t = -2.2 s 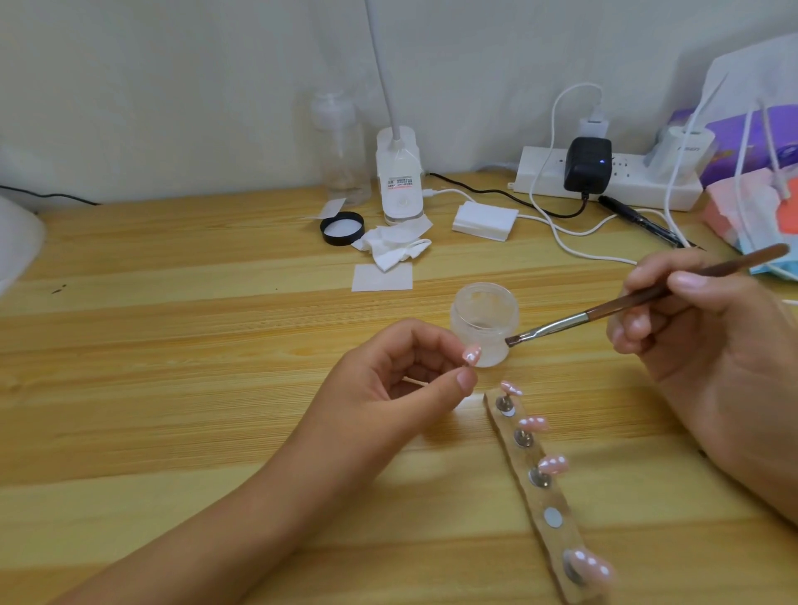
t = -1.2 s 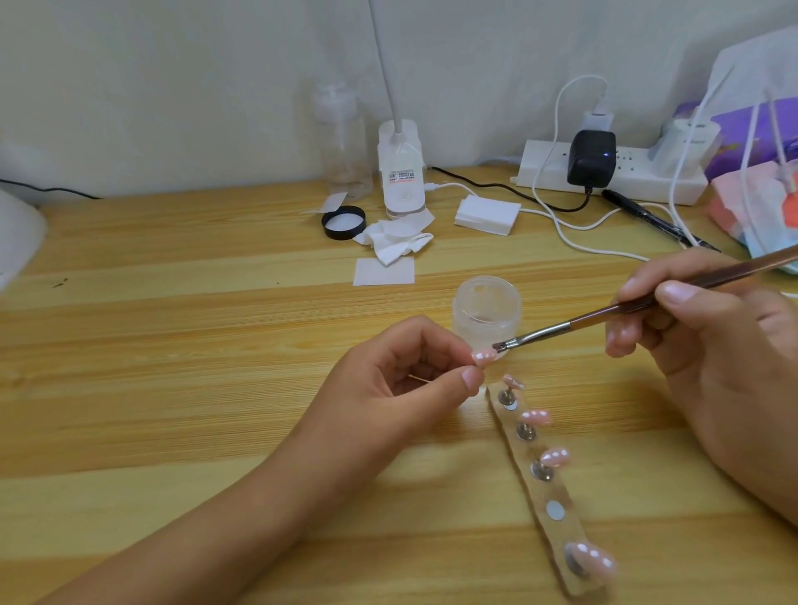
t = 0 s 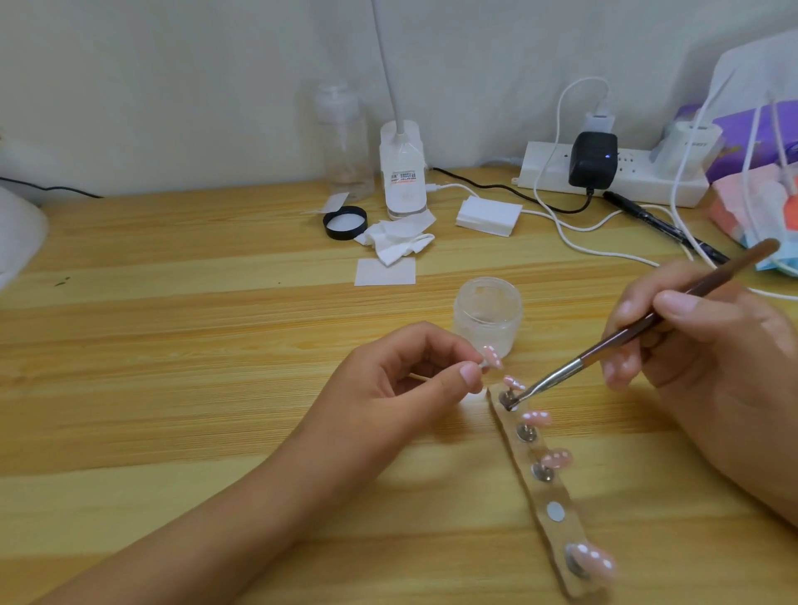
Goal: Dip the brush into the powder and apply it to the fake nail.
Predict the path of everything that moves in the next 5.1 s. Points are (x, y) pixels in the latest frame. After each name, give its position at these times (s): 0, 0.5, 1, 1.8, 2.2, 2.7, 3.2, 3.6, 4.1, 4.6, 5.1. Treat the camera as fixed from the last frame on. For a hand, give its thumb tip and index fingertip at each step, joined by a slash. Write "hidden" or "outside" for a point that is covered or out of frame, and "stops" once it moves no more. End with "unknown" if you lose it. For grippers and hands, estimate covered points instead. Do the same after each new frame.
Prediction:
brown-handled nail brush: (643, 324) (644, 309) (642, 310) (648, 308) (646, 314) (643, 307) (639, 306) (639, 306) (640, 298) (652, 297) (636, 306)
pink dotted fake nail on metal stand: (491, 357) (487, 370) (491, 371) (496, 368) (492, 372) (489, 367) (498, 375) (494, 372) (496, 361) (493, 356) (487, 362)
left hand: (477, 370)/(488, 369) (479, 381)/(491, 384) (479, 380)/(490, 386) (484, 370)/(505, 376) (483, 370)/(503, 376) (484, 371)/(495, 376) (482, 379)/(499, 388) (484, 378)/(497, 379) (482, 370)/(492, 375) stops
right hand: (651, 300)/(633, 322) (663, 296)/(633, 301) (654, 300)/(630, 314) (650, 300)/(630, 313) (654, 304)/(630, 314) (659, 290)/(626, 302) (656, 289)/(620, 300) (644, 295)/(620, 308) (651, 290)/(626, 298) (661, 294)/(638, 301) (648, 299)/(623, 306)

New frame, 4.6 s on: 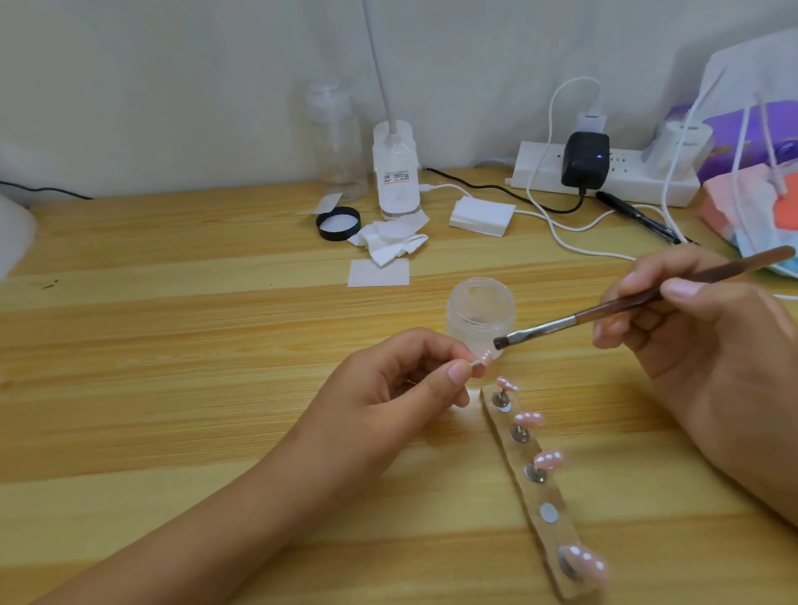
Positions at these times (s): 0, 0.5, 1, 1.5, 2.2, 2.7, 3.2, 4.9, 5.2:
brown-handled nail brush: (643, 297) (627, 306) (644, 286) (634, 305) (641, 302) (611, 317) (629, 290) hidden hidden
pink dotted fake nail on metal stand: (485, 357) (479, 363) (481, 361) (486, 362) (489, 378) (488, 388) (474, 351) hidden hidden
left hand: (469, 370)/(483, 370) (468, 371)/(484, 370) (474, 385)/(487, 371) (467, 372)/(496, 366) (474, 392)/(503, 396) (472, 397)/(493, 412) (469, 374)/(493, 367) unknown
right hand: (652, 293)/(629, 301) (639, 299)/(614, 306) (653, 281)/(634, 285) (649, 297)/(623, 308) (647, 295)/(628, 305) (620, 301)/(601, 319) (643, 280)/(622, 289) unknown

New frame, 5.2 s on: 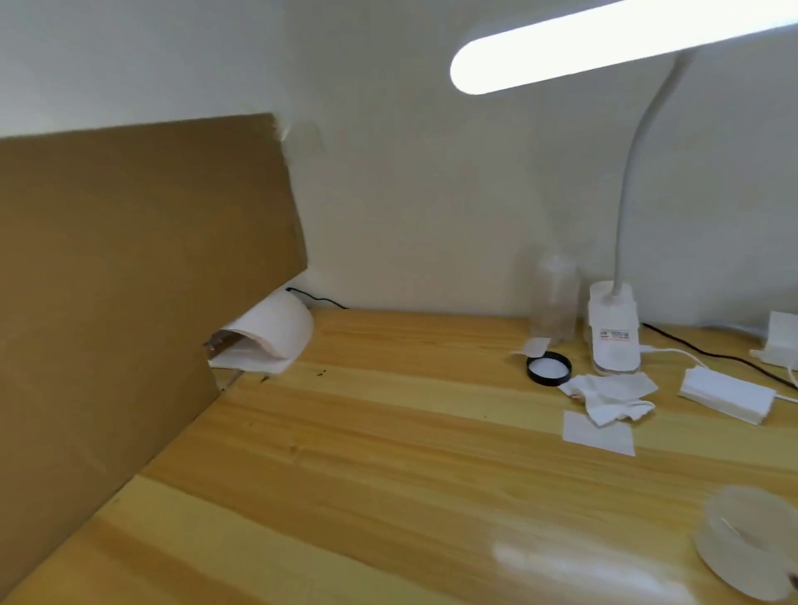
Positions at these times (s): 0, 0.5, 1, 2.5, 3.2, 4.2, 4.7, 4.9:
pink dotted fake nail on metal stand: hidden hidden hidden hidden hidden (733, 532) (791, 581) outside
small frosted jar: (751, 541) hidden hidden hidden hidden (770, 531) (758, 522) (758, 522)

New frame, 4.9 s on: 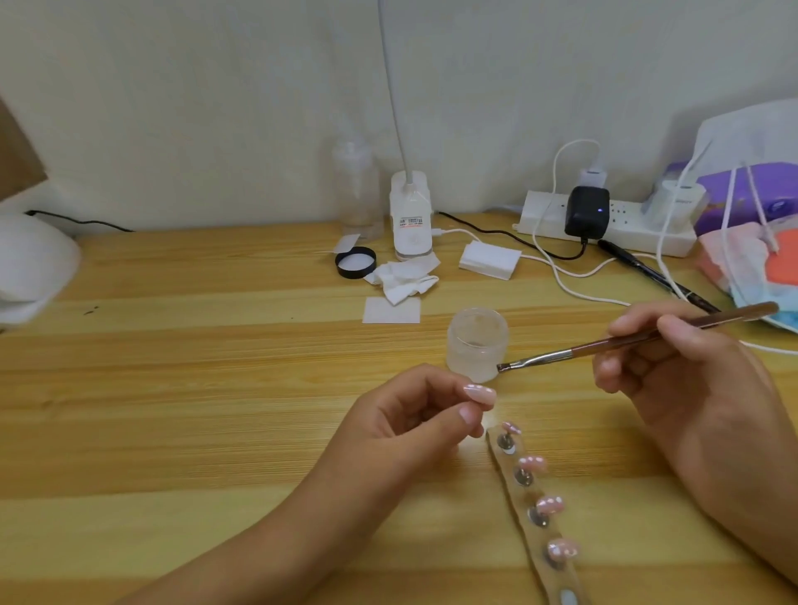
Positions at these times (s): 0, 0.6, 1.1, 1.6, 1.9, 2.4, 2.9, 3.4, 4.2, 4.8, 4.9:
brown-handled nail brush: (637, 338) (620, 355) (641, 357) (624, 361) (642, 360) (631, 360) (641, 335) (630, 352) (637, 364) (615, 359) (614, 362)
pink dotted fake nail on metal stand: (479, 395) (496, 406) (500, 411) (496, 416) (487, 402) (484, 400) (490, 401) (495, 409) (490, 406) (483, 405) (483, 406)
left hand: (478, 413)/(494, 405) (487, 424)/(494, 418) (495, 437)/(496, 428) (497, 440)/(496, 431) (499, 437)/(492, 424) (499, 433)/(493, 422) (495, 427)/(498, 412) (494, 437)/(495, 427) (493, 430)/(491, 422) (486, 427)/(498, 419) (487, 428)/(498, 420)
right hand: (657, 326)/(619, 333) (621, 347)/(610, 356) (647, 346)/(631, 355) (625, 358)/(616, 367) (636, 358)/(611, 354) (637, 357)/(610, 355) (641, 325)/(616, 329) (633, 330)/(612, 353) (635, 339)/(624, 366) (621, 341)/(599, 358) (618, 342)/(601, 365)

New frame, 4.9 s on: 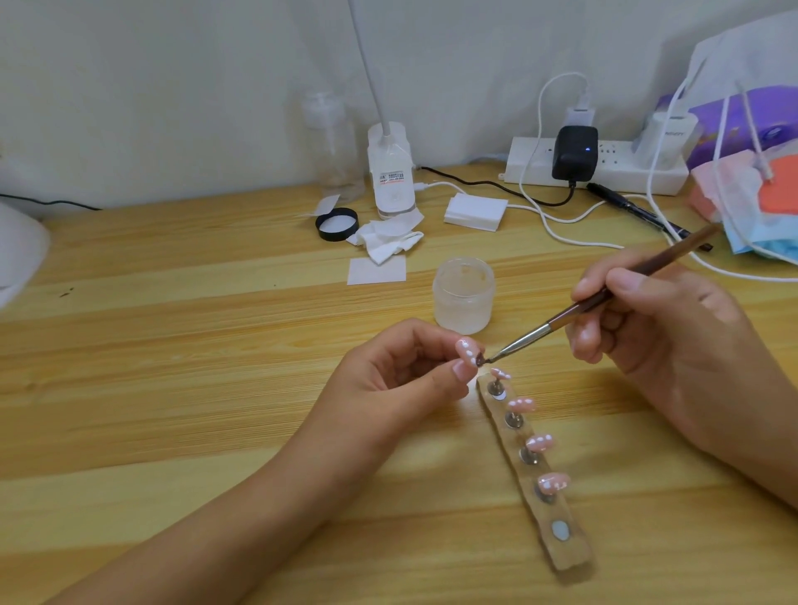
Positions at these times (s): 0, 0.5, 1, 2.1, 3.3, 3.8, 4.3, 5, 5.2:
brown-handled nail brush: (601, 297) (612, 277) (597, 293) (598, 294) (606, 279) (593, 291) (588, 303) (587, 295) (594, 285)
pink dotted fake nail on metal stand: (469, 352) (460, 350) (477, 358) (488, 374) (494, 378) stops
left hand: (474, 373)/(484, 363) (483, 380)/(462, 364) (490, 391)/(475, 376) (494, 397)/(487, 385) (495, 394)/(485, 384) (495, 398)/(486, 383) (493, 401)/(486, 386) stops
right hand: (606, 277)/(587, 300) (620, 256)/(600, 275) (624, 261)/(579, 282) (619, 263)/(581, 286) (617, 247)/(591, 280) (603, 255)/(579, 291) (605, 265)/(574, 295) (598, 255)/(571, 292) (608, 249)/(577, 285)

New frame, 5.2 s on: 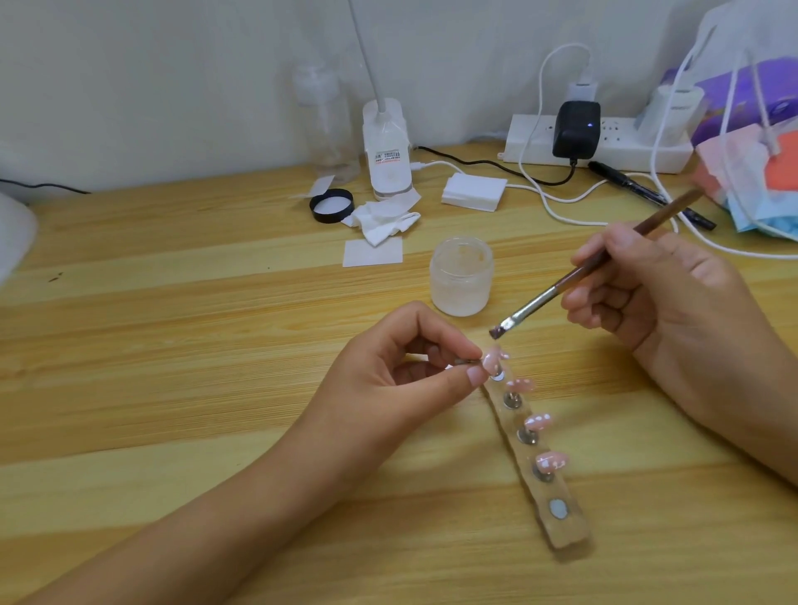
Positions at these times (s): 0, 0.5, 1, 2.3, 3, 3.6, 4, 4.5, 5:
brown-handled nail brush: (596, 261) (596, 266) (591, 274) (597, 265) (610, 250) (592, 268) (605, 265) (605, 257) (612, 268)
pink dotted fake nail on metal stand: (491, 359) (485, 356) (481, 351) (473, 343) (473, 344) (471, 340) (478, 352) (481, 354) (477, 346)
right hand: (611, 223)/(579, 261) (600, 223)/(582, 264) (585, 234)/(573, 272) (612, 233)/(583, 264) (621, 219)/(593, 251) (603, 240)/(571, 272) (612, 233)/(590, 259) (608, 227)/(582, 255) (626, 264)/(602, 274)

